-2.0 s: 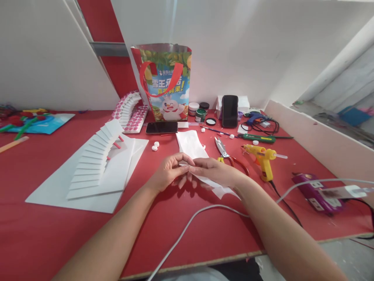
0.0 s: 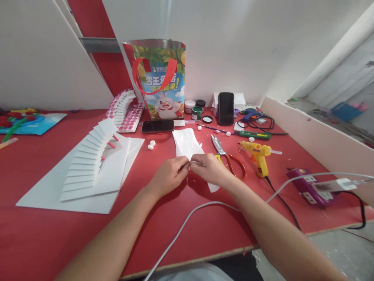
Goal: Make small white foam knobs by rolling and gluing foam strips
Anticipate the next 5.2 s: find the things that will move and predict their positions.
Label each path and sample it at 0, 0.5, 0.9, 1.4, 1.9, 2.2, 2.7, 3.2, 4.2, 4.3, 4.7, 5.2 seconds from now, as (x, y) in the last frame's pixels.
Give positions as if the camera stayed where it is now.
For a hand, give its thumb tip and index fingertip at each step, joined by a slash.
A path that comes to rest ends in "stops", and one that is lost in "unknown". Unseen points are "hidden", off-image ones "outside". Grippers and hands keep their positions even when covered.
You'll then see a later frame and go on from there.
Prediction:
white tissue-like strip: (210, 184) (184, 162) (212, 186) (188, 160) (187, 161) (205, 177) (201, 179) (202, 179) (207, 176) (207, 176) (205, 175) (202, 176)
left hand: (189, 166)/(184, 173) (184, 158)/(184, 170) (189, 162)/(185, 171) (184, 155)/(189, 172) (187, 162)/(184, 168) (189, 158)/(187, 165) (187, 161)/(183, 170) (188, 160)/(192, 159) (189, 159)/(192, 160) (189, 160)/(192, 161) (189, 158)/(190, 159) (190, 160)/(191, 162)
right hand: (193, 165)/(197, 171) (190, 163)/(191, 168) (192, 162)/(197, 170) (194, 159)/(197, 166) (191, 161)/(190, 167) (191, 156)/(193, 161) (190, 158)/(194, 165) stops

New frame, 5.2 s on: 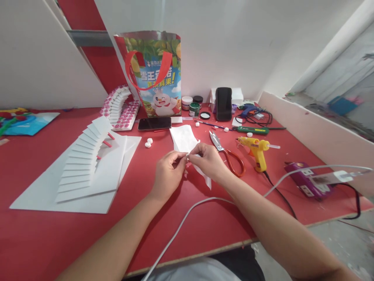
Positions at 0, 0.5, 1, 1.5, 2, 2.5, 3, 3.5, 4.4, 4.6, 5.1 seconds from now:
white tissue-like strip: (201, 173) (201, 171) (202, 173) (203, 172) (207, 173) (203, 165) (202, 174) (201, 168) (199, 173) stops
left hand: (188, 156)/(190, 159) (185, 155)/(190, 155) (185, 156)/(192, 152) (186, 157)/(192, 154) (189, 157)/(191, 158) (186, 155)/(190, 157) (185, 155)/(190, 157) (184, 153)/(186, 154) (188, 155)/(195, 154) stops
right hand: (189, 157)/(192, 158) (188, 154)/(190, 156) (189, 155)/(191, 156) (189, 155)/(191, 156) (190, 156)/(193, 159) (198, 141)/(194, 153) (188, 151)/(186, 158) (184, 153)/(189, 155) (190, 153)/(191, 159) stops

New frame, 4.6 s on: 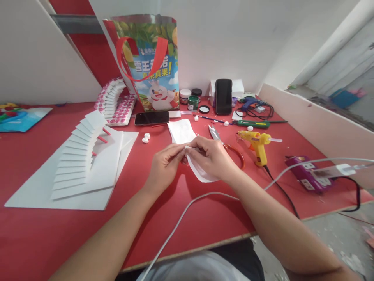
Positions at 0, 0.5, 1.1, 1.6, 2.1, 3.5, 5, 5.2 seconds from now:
white tissue-like strip: (198, 169) (198, 168) (198, 166) (197, 151) (191, 147) (183, 146) (184, 148) (186, 150)
left hand: (187, 151)/(195, 149) (186, 151)/(194, 149) (180, 149)/(190, 148) (182, 149)/(190, 149) (181, 147)/(186, 149) (183, 147)/(190, 144) (182, 149)/(188, 142) (182, 151)/(192, 140)
right hand: (189, 150)/(189, 155) (189, 150)/(189, 155) (191, 141)/(178, 152) (183, 148)/(184, 153) (184, 146)/(187, 150) (187, 142)/(189, 151) (184, 148)/(189, 154) (184, 146)/(189, 153)

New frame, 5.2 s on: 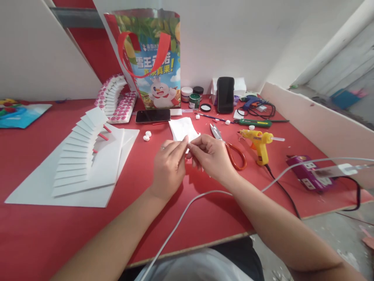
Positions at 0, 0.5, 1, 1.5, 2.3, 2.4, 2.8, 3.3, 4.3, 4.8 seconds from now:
white tissue-like strip: (188, 148) (186, 146) (199, 153) (187, 146) (187, 146) (187, 146) (186, 144) (195, 152) (199, 151) (195, 147)
left hand: (184, 149)/(194, 139) (187, 147)/(193, 145) (185, 145)/(188, 144) (186, 146)/(188, 144) (188, 147)/(190, 143) (188, 147)/(191, 143) (187, 145)/(191, 143) (186, 144)/(189, 141) (188, 145)/(190, 141) (184, 143)/(186, 139)
right hand: (186, 145)/(191, 151) (187, 146)/(189, 151) (191, 134)/(189, 148) (186, 146)/(193, 150) (188, 147)/(191, 151) (188, 147)/(191, 151) (189, 142)/(191, 149) (188, 145)/(184, 144) (192, 149)/(189, 146) (192, 141)/(194, 143)

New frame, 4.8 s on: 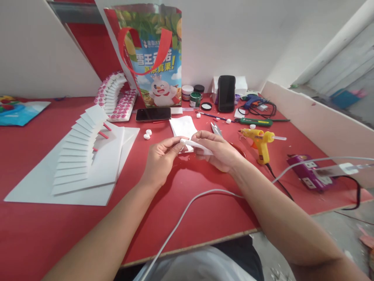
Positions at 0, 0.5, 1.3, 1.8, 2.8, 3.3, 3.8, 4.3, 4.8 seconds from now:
white tissue-like strip: (196, 146) (199, 148) (195, 157) (194, 154) (188, 147) (187, 143) stops
right hand: (193, 139)/(195, 142) (207, 136)/(211, 136) (191, 142)/(193, 147) (190, 150)/(191, 149) (186, 146)/(184, 152) (187, 145)/(192, 148) (190, 144)/(192, 147) (188, 142)/(193, 146) (188, 145)/(190, 150)

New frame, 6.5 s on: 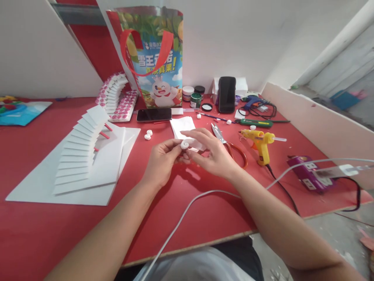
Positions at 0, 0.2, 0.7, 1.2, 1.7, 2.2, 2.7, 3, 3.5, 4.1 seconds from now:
white tissue-like strip: (186, 145) (187, 145) (188, 144) (188, 145) (197, 160) (200, 159) (196, 153) (195, 157) stops
left hand: (189, 144)/(188, 144) (189, 145)/(188, 145) (190, 147)/(192, 136) (183, 144)/(188, 142) (187, 145)/(191, 143) (188, 147)/(193, 138) (188, 146)/(191, 144) (185, 145)/(189, 145) (190, 146)/(194, 143) (188, 146)/(193, 145)
right hand: (189, 151)/(183, 136) (189, 145)/(186, 144) (189, 145)/(190, 147) (189, 147)/(190, 149) (188, 147)/(190, 153) (189, 143)/(189, 146) (189, 144)/(192, 149) (185, 146)/(190, 152) (190, 144)/(191, 148) (189, 144)/(193, 147)

